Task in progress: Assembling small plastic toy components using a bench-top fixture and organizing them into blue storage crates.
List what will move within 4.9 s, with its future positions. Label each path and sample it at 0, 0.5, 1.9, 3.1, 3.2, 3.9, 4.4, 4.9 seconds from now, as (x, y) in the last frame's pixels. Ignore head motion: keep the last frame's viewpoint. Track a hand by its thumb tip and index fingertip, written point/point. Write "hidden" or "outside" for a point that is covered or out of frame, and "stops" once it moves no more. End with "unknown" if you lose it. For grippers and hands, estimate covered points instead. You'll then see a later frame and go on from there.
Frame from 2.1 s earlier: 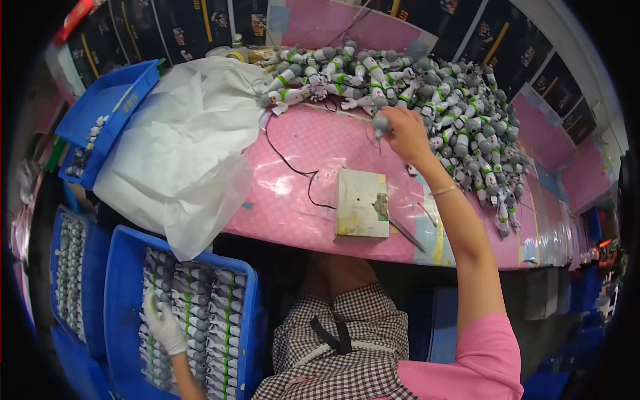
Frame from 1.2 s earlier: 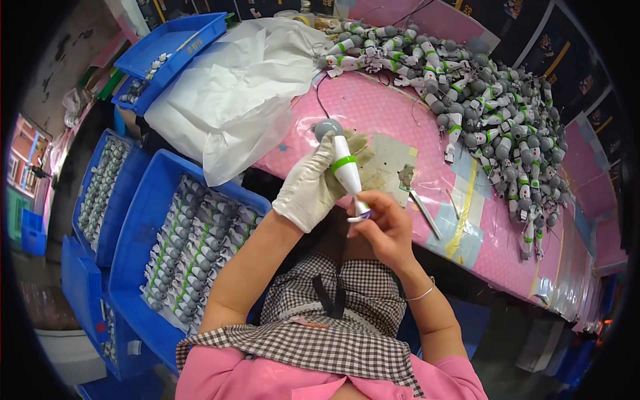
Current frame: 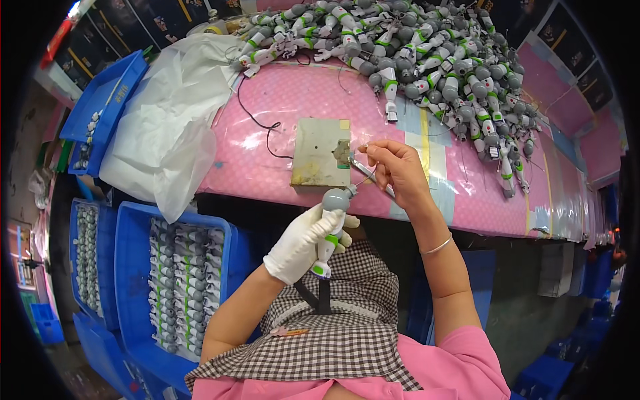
white, green and grey toy arm: (329, 234) (322, 200) (187, 352) (190, 354) (190, 354) (190, 354) hidden hidden
left hand: (336, 209)/(348, 212) (318, 173)/(332, 176) (201, 357)/(199, 351) (192, 328)/(189, 327) (194, 322)/(190, 321) (199, 289)/(196, 287) (201, 278)/(198, 272) (199, 288)/(194, 283)
right hand: (371, 148)/(363, 150) (356, 154)/(359, 165) (336, 98)/(333, 93) (337, 109)/(333, 105) (337, 109)/(332, 105) (333, 115)/(329, 110) (321, 129)/(319, 123) (397, 88)/(409, 76)

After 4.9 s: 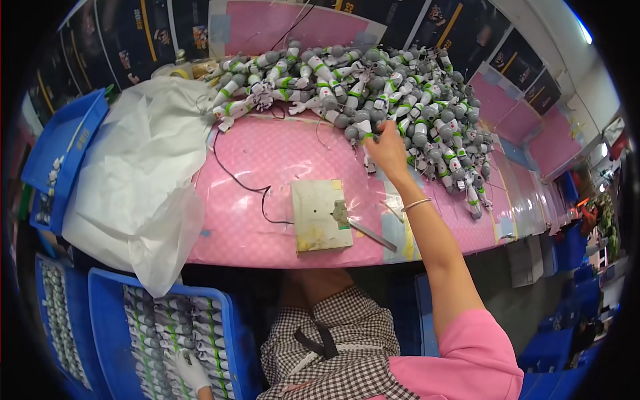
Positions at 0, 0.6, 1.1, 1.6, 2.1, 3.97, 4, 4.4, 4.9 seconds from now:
white, green and grey toy arm: (367, 138) (337, 182) (297, 233) (304, 251) (324, 288) (292, 247) (292, 248) (296, 247) (298, 234)
left hand: (189, 356)/(182, 351) (285, 218)/(284, 201) (262, 215)/(288, 197) (271, 227)/(305, 217) (297, 257)/(336, 255) (291, 251)/(276, 242) (291, 251)/(276, 242) (295, 249)/(278, 242) (312, 235)/(300, 237)
right hand: (369, 140)/(379, 127) (348, 205)/(356, 189) (321, 289)/(318, 263) (345, 237)/(335, 235) (369, 198)/(357, 194) (326, 249)/(322, 237) (321, 253)/(317, 242) (317, 253)/(314, 246) (333, 233)/(328, 224)

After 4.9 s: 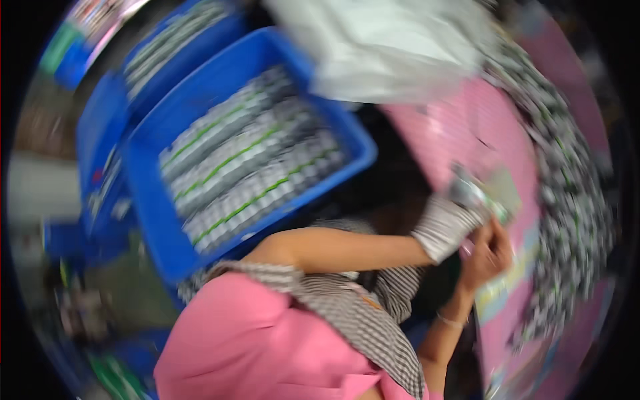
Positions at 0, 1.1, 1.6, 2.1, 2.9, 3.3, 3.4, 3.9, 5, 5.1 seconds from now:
white, green and grey toy arm: (478, 195) (227, 146) (249, 139) (154, 181) (170, 204) (170, 205) (171, 206) (173, 206) hidden hidden
left hand: (485, 208)/(475, 198) (248, 161)/(250, 154) (252, 161)/(261, 159) (173, 194)/(179, 184) (173, 221)/(175, 220) (190, 213)/(181, 219) (189, 215)/(180, 219) (185, 214)/(181, 216) (193, 197)/(181, 187) (195, 196)/(183, 185)
right hand: (486, 225)/(490, 216) (522, 269)/(529, 269) (520, 270)/(524, 269) (516, 262)/(516, 265) (514, 263)/(516, 264) (517, 265)/(519, 266) stops

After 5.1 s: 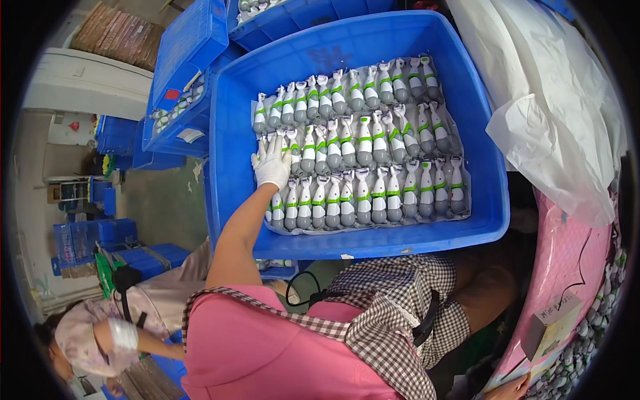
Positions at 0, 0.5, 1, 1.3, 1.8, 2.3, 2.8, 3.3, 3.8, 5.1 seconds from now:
white, green and grey toy arm: hidden hidden hidden hidden hidden (573, 346) (566, 335) (563, 339) (553, 341) (510, 377)
left hand: (288, 154)/(278, 136) (289, 107)/(283, 99) (271, 98)/(262, 93) (324, 73)/(315, 63) (594, 280)/(599, 269) (587, 309)/(584, 310) (576, 299)/(576, 296) (573, 301)/(573, 299) (569, 295)/(560, 308) (519, 357)/(513, 346)
right hand: (528, 376)/(528, 376) (527, 378)/(527, 378) (561, 363)/(566, 358) unknown

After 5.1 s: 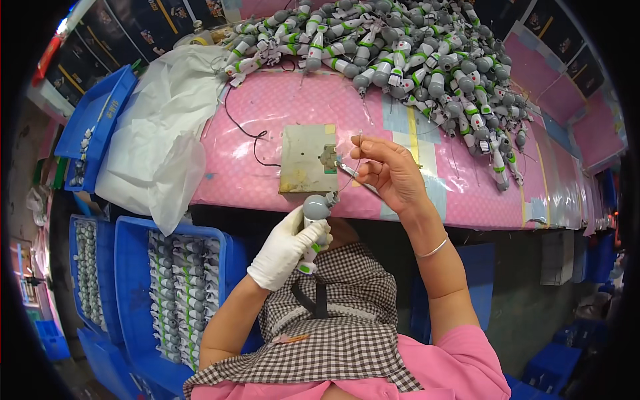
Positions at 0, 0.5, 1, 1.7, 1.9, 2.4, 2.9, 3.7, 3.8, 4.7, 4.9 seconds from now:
white, green and grey toy arm: (314, 240) (310, 216) (311, 203) (142, 318) (151, 359) (160, 354) stops
left hand: (320, 216)/(324, 215) (305, 190)/(319, 190) (309, 175)/(327, 180) (164, 299)/(154, 294) (165, 357)/(163, 351) (172, 352)/(167, 346) (179, 350)/(171, 349) (164, 323)/(159, 322) (164, 320)/(158, 319) (167, 289)/(161, 288) (167, 286)/(159, 283)
right hand: (369, 143)/(355, 139) (344, 160)/(346, 169) (350, 156)/(351, 168) (330, 137)/(327, 124) (313, 129)/(311, 119) (302, 137)/(308, 133) (298, 138)/(303, 134) (343, 119)/(337, 113) (343, 119)/(337, 113) (339, 128)/(336, 122) (338, 128)/(334, 121)

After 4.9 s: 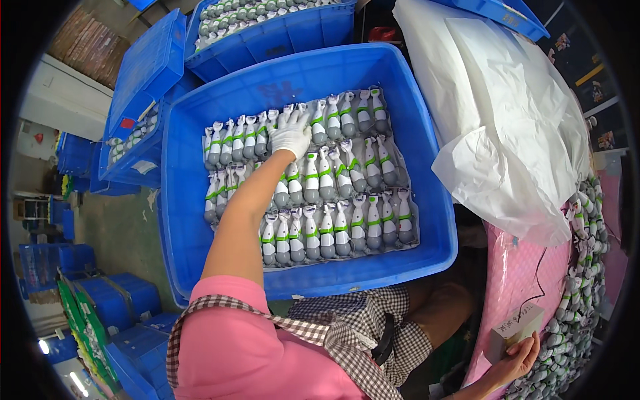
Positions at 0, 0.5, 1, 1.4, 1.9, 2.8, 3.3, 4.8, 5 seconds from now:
thin white liner sheet: (502, 128) (502, 128) (502, 128) (496, 131) (460, 122) (391, 152) (314, 172) (305, 191) (309, 183)
left hand: (308, 128)/(305, 113) (323, 125)/(322, 110) (370, 119)/(366, 107) (444, 164)/(436, 163) (418, 204)/(421, 167) (361, 155)/(342, 115) (208, 202)/(205, 201) (339, 115)/(329, 100) (314, 101)/(306, 85)
right hand: (531, 339)/(535, 330) (531, 340)/(532, 332) (529, 324)/(533, 316) (538, 209)/(553, 192) (488, 207)/(493, 171) (382, 180)/(396, 180) (410, 173)/(409, 181) (383, 241)/(389, 222) (385, 220)/(393, 200)

